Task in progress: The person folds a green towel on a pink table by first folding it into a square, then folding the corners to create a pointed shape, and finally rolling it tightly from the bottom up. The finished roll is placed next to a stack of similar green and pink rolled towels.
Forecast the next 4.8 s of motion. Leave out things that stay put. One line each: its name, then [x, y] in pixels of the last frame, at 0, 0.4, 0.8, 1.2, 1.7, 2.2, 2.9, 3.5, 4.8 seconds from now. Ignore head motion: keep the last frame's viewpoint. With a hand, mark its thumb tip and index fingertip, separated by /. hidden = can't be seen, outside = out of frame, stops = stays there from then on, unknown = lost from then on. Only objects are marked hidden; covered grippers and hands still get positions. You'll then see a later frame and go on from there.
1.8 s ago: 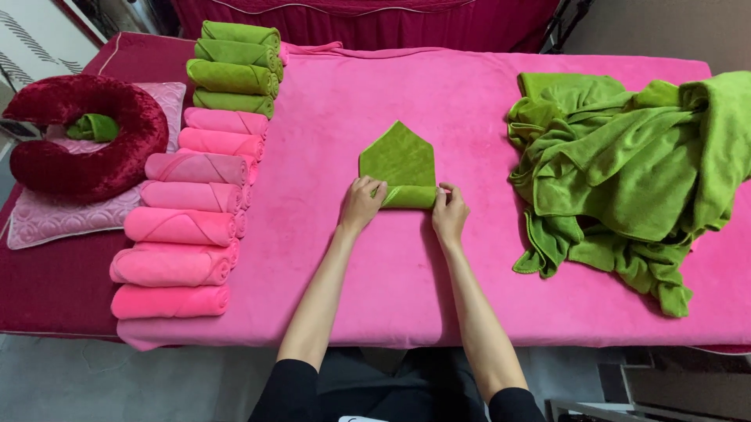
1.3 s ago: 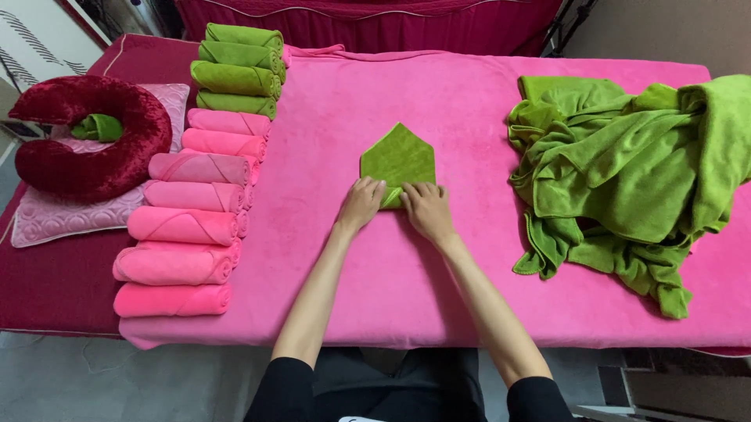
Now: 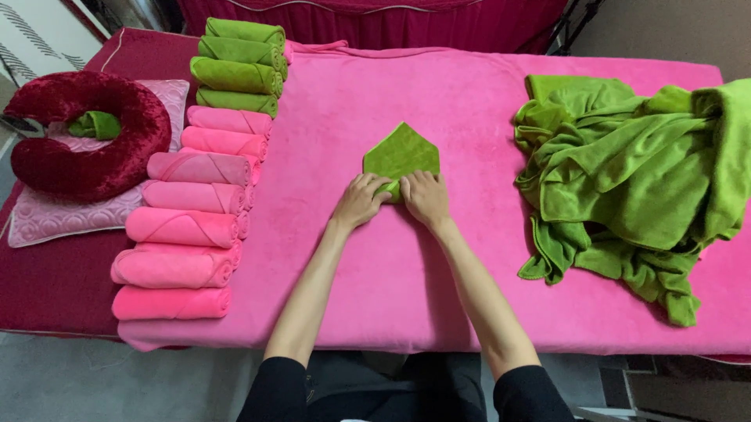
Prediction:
left hand: [393, 195]/[391, 181] [388, 183]/[382, 175] [366, 168]/[373, 168] [385, 178]/[387, 172] [379, 169]/[381, 168] [370, 166]/[372, 162] [363, 154]/[367, 163] [372, 146]/[371, 145] [384, 147]/[382, 156]
right hand: [401, 181]/[407, 183] [403, 173]/[409, 182] [393, 177]/[399, 178] [394, 168]/[401, 177] [392, 171]/[398, 173] [396, 162]/[399, 173] [395, 159]/[400, 167] [399, 154]/[403, 168] [396, 153]/[403, 158]

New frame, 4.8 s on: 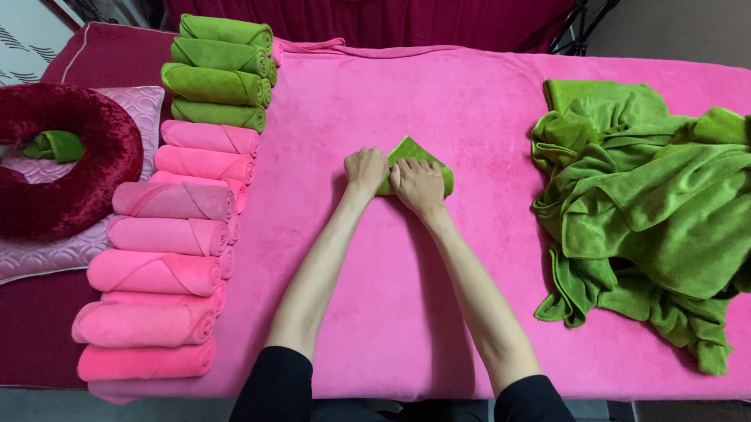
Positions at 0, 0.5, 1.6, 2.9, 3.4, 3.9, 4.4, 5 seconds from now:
green towel: [410, 172] [408, 172] [407, 175] [413, 172] [416, 194] [416, 295] [409, 286] [413, 287]
left hand: [380, 157]/[378, 166] [382, 161]/[377, 158] [389, 162]/[381, 156] [411, 174]/[422, 145] [419, 216]/[423, 181] [425, 286]/[425, 275] [404, 260]/[414, 261] [408, 270]/[412, 268]
right hand: [393, 167]/[401, 171] [394, 165]/[402, 169] [398, 165]/[406, 168] [425, 141]/[418, 142] [428, 219]/[428, 180] [425, 315]/[429, 282] [425, 301]/[429, 275] [427, 296]/[421, 272]

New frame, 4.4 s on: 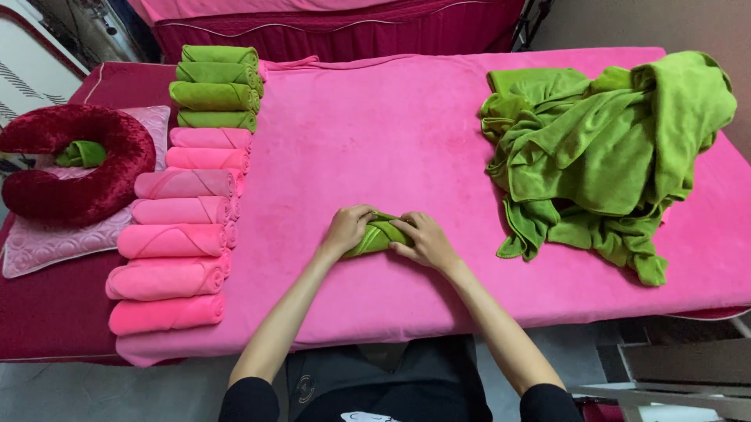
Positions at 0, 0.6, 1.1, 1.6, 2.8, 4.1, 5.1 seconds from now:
left hand: [372, 215]/[381, 215] [376, 222]/[380, 221] [378, 218]/[378, 218] [379, 219]/[380, 220] [378, 219]/[378, 217] [370, 224]/[376, 218] [382, 256]/[378, 218]
right hand: [391, 244]/[393, 222] [393, 240]/[384, 217] [385, 231]/[384, 212] [386, 224]/[385, 214] [384, 212]/[385, 211] [384, 219]/[379, 213] [385, 226]/[382, 220]

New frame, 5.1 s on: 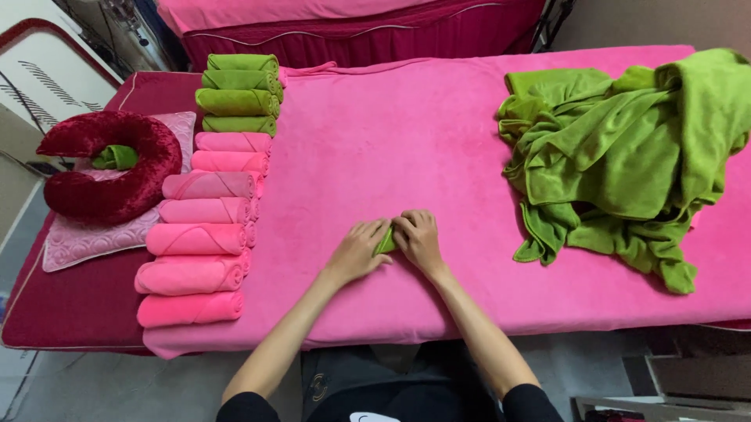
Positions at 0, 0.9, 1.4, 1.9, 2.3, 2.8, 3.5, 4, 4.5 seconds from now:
green towel: [388, 238] [393, 242] [395, 241] [399, 240] [400, 244] [401, 277] [402, 272] [409, 268] [410, 267]
left hand: [393, 258]/[390, 220] [389, 257]/[393, 235] [391, 258]/[392, 239] [393, 259]/[395, 232] [393, 262]/[396, 235] [399, 303]/[397, 260] [396, 293]/[403, 252] [406, 293]/[418, 244] [409, 287]/[413, 249]
right hand: [396, 228]/[393, 222] [400, 246]/[398, 238] [400, 248]/[401, 237] [399, 255]/[397, 230] [408, 256]/[399, 237] [403, 281]/[399, 263] [406, 273]/[401, 257] [419, 278]/[415, 249] [440, 278]/[434, 253]

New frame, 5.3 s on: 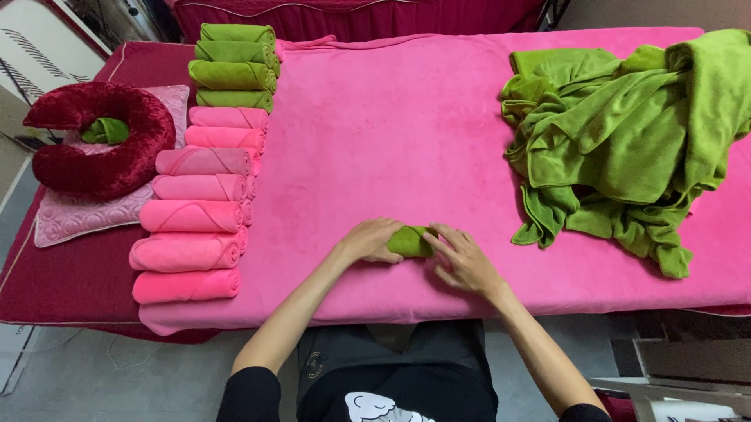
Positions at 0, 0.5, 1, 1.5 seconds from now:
left hand: [401, 262]/[404, 229] [402, 258]/[403, 233] [392, 261]/[393, 221] [402, 256]/[388, 223]
right hand: [435, 261]/[421, 235] [426, 252]/[419, 233] [395, 252]/[395, 227] [392, 254]/[395, 223]

